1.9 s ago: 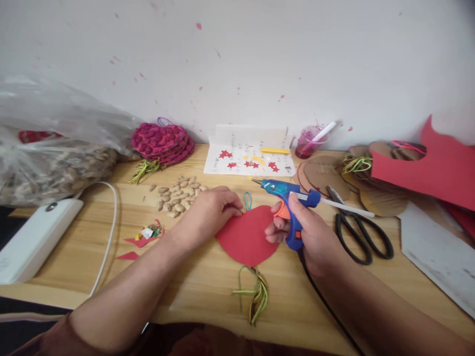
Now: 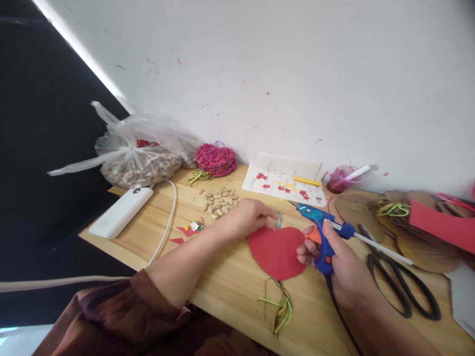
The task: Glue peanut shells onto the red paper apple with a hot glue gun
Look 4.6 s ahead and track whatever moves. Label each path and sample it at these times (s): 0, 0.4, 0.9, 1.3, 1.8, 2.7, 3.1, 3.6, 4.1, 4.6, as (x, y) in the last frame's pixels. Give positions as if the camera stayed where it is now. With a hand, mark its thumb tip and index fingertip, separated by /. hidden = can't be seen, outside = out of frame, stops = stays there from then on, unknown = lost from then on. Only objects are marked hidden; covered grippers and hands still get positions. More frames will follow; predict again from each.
left hand: (268, 218)/(276, 220) (221, 181)/(225, 179) (225, 190)/(230, 190) (226, 184)/(228, 185) (229, 196)/(232, 195) (217, 199)/(227, 198) (226, 195)/(231, 195) (227, 194)/(232, 195) (210, 154)/(216, 155) (233, 168)/(231, 181)

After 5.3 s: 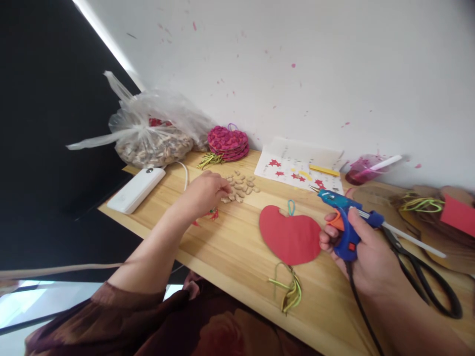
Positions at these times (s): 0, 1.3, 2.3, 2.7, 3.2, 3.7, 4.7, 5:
blue hot glue gun: (348, 215) (346, 213) (356, 217) (354, 216) (350, 214) (348, 214) (355, 216) (375, 215)
peanut shell: hidden hidden hidden (249, 205) (249, 205) (254, 208) (253, 205) (282, 189)
left hand: (223, 191)/(228, 195) (242, 198)/(242, 200) (245, 202)/(244, 205) (239, 194)/(242, 193) (246, 199)/(246, 204) (249, 203)/(251, 207) (249, 202)/(249, 206) (286, 192)/(277, 191)
right hand: (345, 206)/(331, 220) (344, 206)/(330, 220) (362, 207)/(339, 220) (353, 208)/(335, 220) (348, 209)/(333, 221) (349, 208)/(331, 222) (360, 208)/(334, 220) (383, 210)/(347, 221)

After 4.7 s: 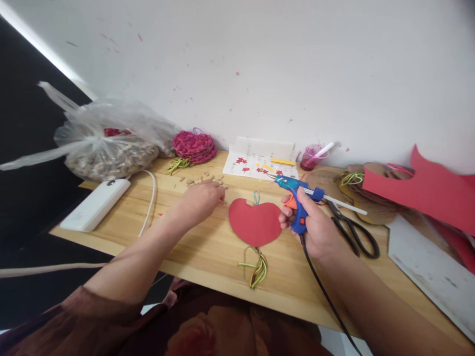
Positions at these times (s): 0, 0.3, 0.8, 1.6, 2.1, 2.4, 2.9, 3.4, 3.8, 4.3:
blue hot glue gun: (298, 194) (306, 190) (309, 193) (307, 194) (306, 195) (306, 195) (311, 190) (310, 197) stops
peanut shell: (223, 201) (239, 181) (255, 177) (279, 204) (279, 204) (281, 203) (272, 194) (254, 180) stops
left hand: (218, 199)/(219, 203) (242, 183)/(237, 184) (255, 178)/(253, 184) (280, 207)/(276, 207) (280, 210)/(279, 210) (282, 213)/(286, 196) (273, 204)/(276, 193) (252, 185)/(259, 177) (253, 187)/(259, 178) (254, 189)/(261, 179)
right hand: (298, 187)/(286, 201) (309, 185)/(291, 199) (311, 191)/(291, 205) (279, 202)/(284, 204) (279, 202)/(281, 204) (281, 200)/(282, 206) (297, 191)/(292, 203) (302, 201)/(291, 219) (299, 202)/(289, 220) (297, 203)/(289, 218)

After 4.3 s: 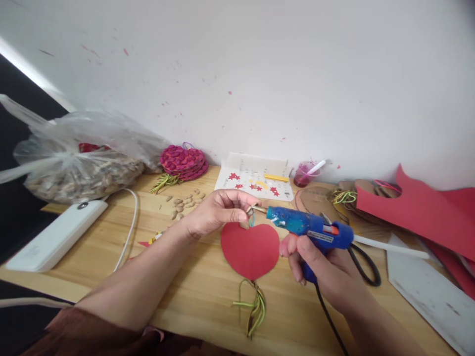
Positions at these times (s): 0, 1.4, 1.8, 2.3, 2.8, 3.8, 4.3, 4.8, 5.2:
blue hot glue gun: (308, 229) (309, 230) (311, 229) (315, 232) (307, 234) (308, 233) (307, 231) (317, 226) (304, 218)
peanut shell: (250, 211) (250, 209) (250, 208) (250, 208) (247, 204) (248, 205) (248, 205) (248, 204) (241, 220)
left hand: (250, 219)/(257, 205) (249, 219)/(255, 205) (248, 219)/(255, 204) (249, 219)/(254, 206) (245, 215)/(251, 200) (245, 215)/(251, 202) (245, 215)/(252, 201) (245, 213)/(249, 200) (241, 230)/(243, 219)
right hand: (298, 236)/(289, 251) (296, 236)/(288, 249) (296, 236)/(289, 248) (300, 238)/(290, 251) (290, 244)/(296, 271) (291, 241)/(289, 258) (292, 239)/(288, 254) (306, 228)/(292, 238) (299, 215)/(286, 228)

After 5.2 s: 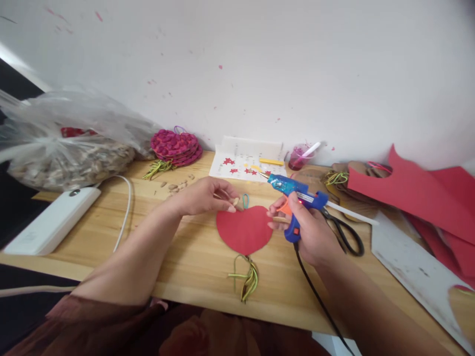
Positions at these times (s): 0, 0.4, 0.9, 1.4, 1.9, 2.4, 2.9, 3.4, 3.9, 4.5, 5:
blue hot glue gun: (295, 196) (291, 198) (293, 197) (292, 196) (291, 196) (290, 198) stops
peanut shell: (235, 202) (234, 216) (249, 212) (248, 212) (248, 214) (248, 212) (248, 211) (248, 210) (249, 209) hidden hidden
left hand: (235, 211)/(237, 201) (232, 223)/(234, 213) (241, 211)/(249, 212) (240, 210)/(247, 215) (237, 210)/(248, 213) (247, 211)/(246, 209) (245, 211)/(245, 210) (242, 212)/(247, 209) (231, 218)/(251, 209) (236, 231)/(250, 211) (238, 230)/(248, 213)
right hand: (290, 193)/(278, 206) (287, 193)/(277, 205) (292, 188)/(278, 203) (288, 189)/(278, 204) (287, 190)/(277, 205) (284, 193)/(276, 207) stops

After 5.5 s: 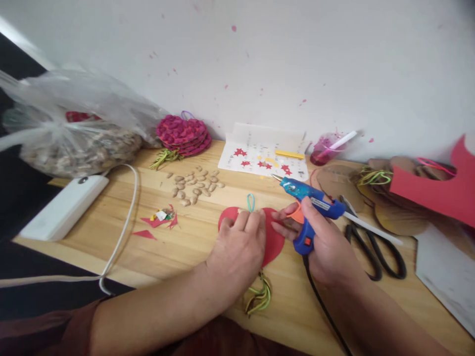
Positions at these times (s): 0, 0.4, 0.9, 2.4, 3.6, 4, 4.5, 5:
left hand: (255, 234)/(261, 213) (256, 234)/(262, 217) (255, 234)/(262, 218) (185, 155)/(182, 165) (165, 174)/(175, 172) (180, 181)/(191, 175) (204, 193)/(208, 191) (186, 168)/(183, 176)

